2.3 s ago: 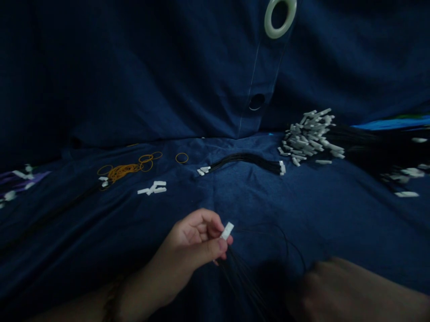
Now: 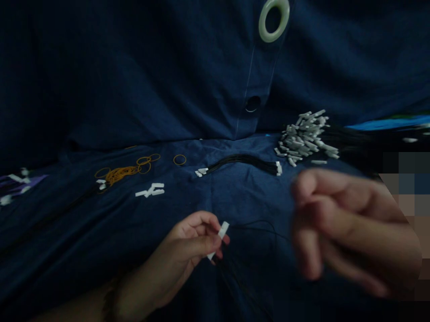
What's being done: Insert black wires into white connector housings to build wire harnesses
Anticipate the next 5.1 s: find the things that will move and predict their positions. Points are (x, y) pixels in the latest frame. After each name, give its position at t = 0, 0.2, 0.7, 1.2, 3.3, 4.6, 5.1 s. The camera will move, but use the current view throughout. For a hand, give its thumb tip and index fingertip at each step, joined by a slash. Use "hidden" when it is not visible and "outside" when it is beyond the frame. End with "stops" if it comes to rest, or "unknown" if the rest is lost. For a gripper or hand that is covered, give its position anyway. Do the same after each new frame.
black wire harness with white connectors: (222, 233) (224, 237) (226, 241) (226, 241) (225, 237) (231, 242) (227, 239)
left hand: (224, 240)/(223, 229) (224, 241)/(226, 222) (228, 245)/(229, 229) (230, 244)/(231, 227) (225, 243)/(228, 228) (237, 251)/(235, 230) (234, 249)/(233, 229)

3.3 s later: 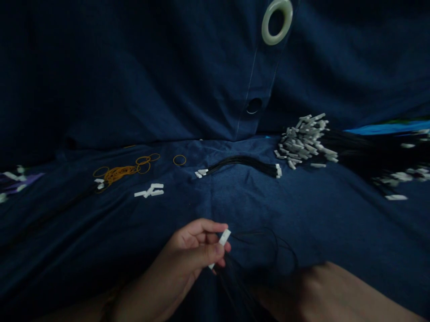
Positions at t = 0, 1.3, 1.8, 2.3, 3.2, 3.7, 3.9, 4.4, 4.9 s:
black wire harness with white connectors: (224, 240) (230, 245) (227, 242) (227, 243) (227, 247) (231, 250) (232, 254) (217, 230) (220, 232)
left hand: (225, 246)/(228, 231) (237, 254)/(235, 233) (234, 252)/(232, 232) (231, 253)/(233, 234) (227, 254)/(230, 236) (234, 259)/(234, 241) (240, 265)/(238, 247) (221, 232)/(221, 219) (223, 236)/(224, 223)
right hand: (282, 291)/(275, 312) (247, 265)/(240, 277) unknown

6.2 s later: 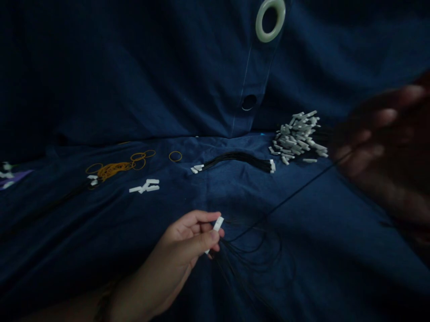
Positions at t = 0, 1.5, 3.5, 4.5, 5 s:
black wire harness with white connectors: (218, 226) (225, 240) (219, 234) (223, 237) (224, 242)
left hand: (220, 229)/(222, 217) (226, 248)/(226, 234) (224, 240)/(224, 225) (226, 243)/(226, 229) (227, 250)/(227, 235)
right hand: (418, 110)/(347, 170) (247, 249)/(248, 262) (282, 215)/(258, 238) (244, 252)/(245, 277) (244, 249)/(246, 275)

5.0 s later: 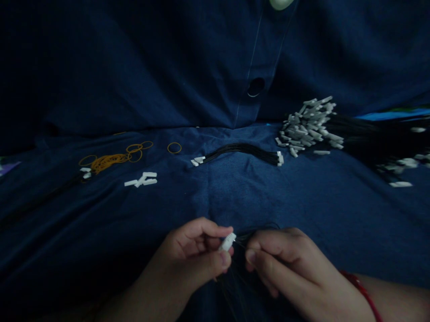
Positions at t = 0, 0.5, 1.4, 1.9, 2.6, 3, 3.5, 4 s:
black wire harness with white connectors: (228, 242) (231, 245) (234, 254) (236, 244) (236, 246) (227, 232) (234, 234) (237, 234)
left hand: (232, 253)/(231, 235) (238, 256)/(235, 239) (244, 262)/(236, 251) (244, 262)/(239, 255) (237, 243)/(240, 240) (226, 234)/(233, 237) (238, 242)/(237, 236) (244, 243)/(240, 239)
right hand: (251, 251)/(253, 281) (246, 251)/(249, 277) (275, 169)/(264, 171) (262, 249)/(255, 252) (261, 254)/(263, 268) (272, 246)/(258, 220) (264, 290)/(245, 285) (273, 287)/(255, 289)

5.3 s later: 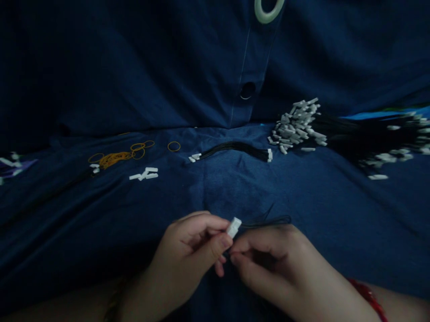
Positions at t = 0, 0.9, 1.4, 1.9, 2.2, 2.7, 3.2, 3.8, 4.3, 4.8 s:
black wire harness with white connectors: (234, 230) (228, 221) (216, 209) (223, 215) (227, 221) (227, 225) (229, 226) (235, 230) (221, 213) (222, 215)
left hand: (232, 237)/(238, 235) (230, 225)/(232, 229) (219, 208)/(224, 212) (227, 215)/(230, 221) (230, 220)/(236, 228) (229, 223)/(237, 230) (232, 226)/(237, 235) (238, 235)/(237, 245) (225, 213)/(228, 222) (225, 215)/(229, 223)
right hand: (239, 258)/(223, 278) (271, 282)/(244, 263) unknown

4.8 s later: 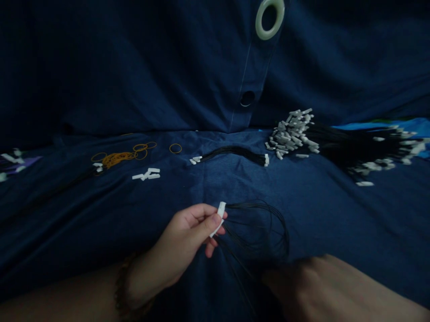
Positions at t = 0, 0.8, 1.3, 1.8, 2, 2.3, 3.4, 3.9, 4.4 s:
black wire harness with white connectors: (221, 214) (230, 223) (221, 213) (222, 215) (226, 224) (229, 230) (233, 232) (218, 209) (220, 211)
left hand: (224, 214)/(228, 222) (230, 228)/(229, 233) (225, 213)/(227, 223) (224, 215)/(228, 225) (228, 223)/(231, 234) (232, 230)/(232, 241) (235, 237)/(232, 248) (222, 211)/(224, 219) (223, 213)/(226, 221)

